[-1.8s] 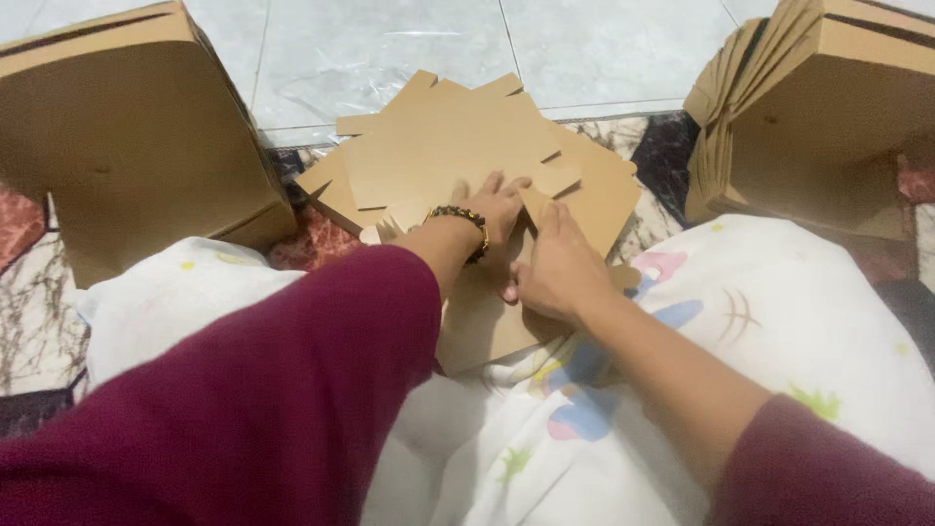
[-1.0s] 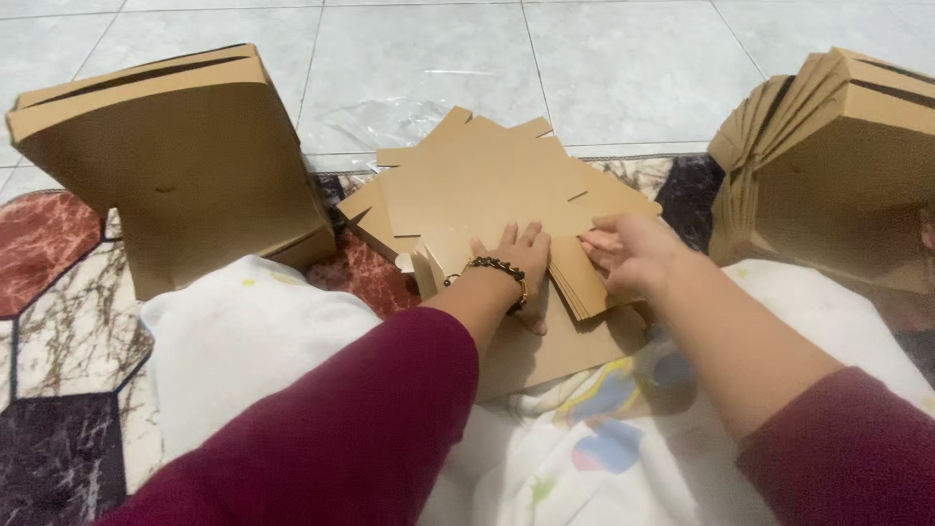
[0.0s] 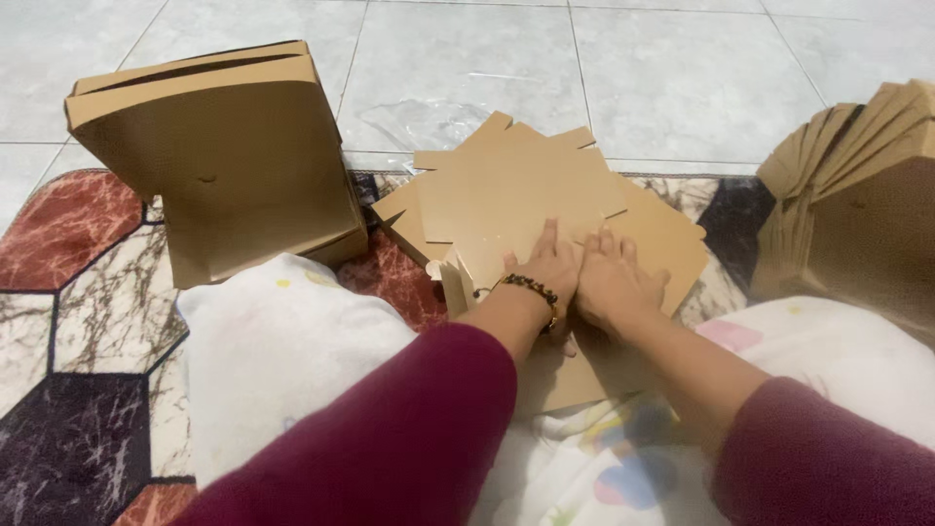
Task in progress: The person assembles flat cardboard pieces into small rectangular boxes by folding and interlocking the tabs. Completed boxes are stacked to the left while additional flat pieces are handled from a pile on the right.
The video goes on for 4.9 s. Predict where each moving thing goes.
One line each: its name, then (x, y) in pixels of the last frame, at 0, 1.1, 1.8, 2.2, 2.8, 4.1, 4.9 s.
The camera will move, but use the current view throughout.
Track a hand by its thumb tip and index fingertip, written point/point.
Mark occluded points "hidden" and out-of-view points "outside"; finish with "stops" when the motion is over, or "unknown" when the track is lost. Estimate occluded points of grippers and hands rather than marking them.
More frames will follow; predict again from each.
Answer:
brown cardboard box blanks with side flaps: (523, 251) (531, 273) (525, 270) (523, 272) (533, 283) (535, 280) (525, 281)
left hand: (561, 347)/(567, 235) (452, 259)/(448, 263) (491, 304)/(456, 252) (486, 288)/(468, 259) (485, 274)/(479, 255) (480, 253)/(481, 252) (450, 225)/(424, 217)
right hand: (584, 280)/(595, 239) (479, 335)/(460, 283) (496, 329)/(479, 295) (512, 329)/(485, 308) (576, 237)/(579, 228) (591, 200)/(608, 183) (493, 234)/(562, 177)

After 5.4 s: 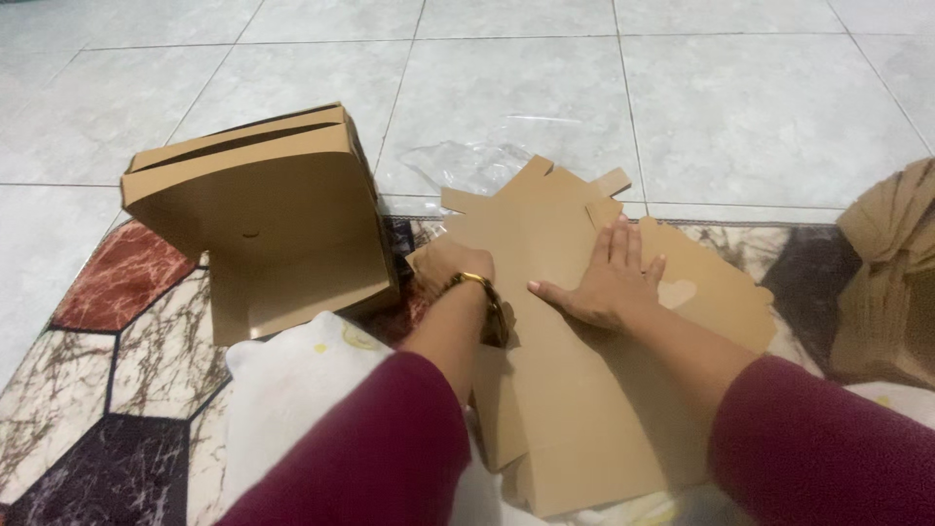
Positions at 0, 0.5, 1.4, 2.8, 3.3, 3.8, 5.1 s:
brown cardboard box blanks with side flaps: (562, 343) (567, 346) (580, 337) (575, 341) (563, 348) (558, 367) (624, 345)
left hand: (474, 242)/(465, 249) (522, 260)/(458, 227) (528, 240)/(489, 225) (499, 259)/(466, 197) (510, 241)/(468, 204) (573, 411)/(563, 352) (564, 423)/(562, 402)
right hand: (532, 289)/(611, 222) (536, 289)/(610, 224) (608, 200)/(614, 211) (597, 211)/(587, 207) (572, 225)/(593, 181) (629, 427)/(597, 371) (663, 486)/(665, 448)

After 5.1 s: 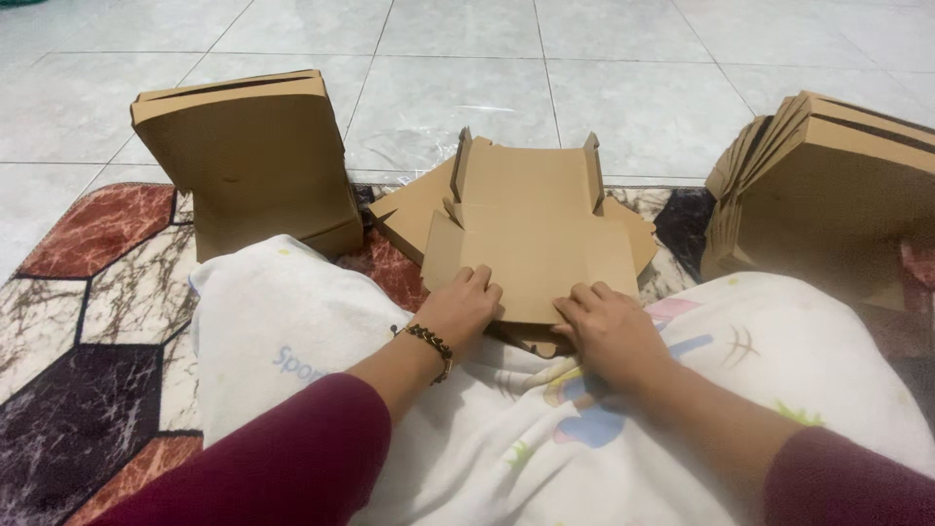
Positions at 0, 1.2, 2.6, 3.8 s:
brown cardboard box blanks with side flaps: (529, 241) (522, 229) (564, 249) (573, 267)
left hand: (490, 313)/(489, 298) (480, 257)/(400, 238) (559, 209)/(526, 194) (603, 267)/(532, 212)
right hand: (556, 332)/(557, 308) (544, 267)/(589, 257) (533, 296)/(544, 261) (608, 280)/(598, 279)

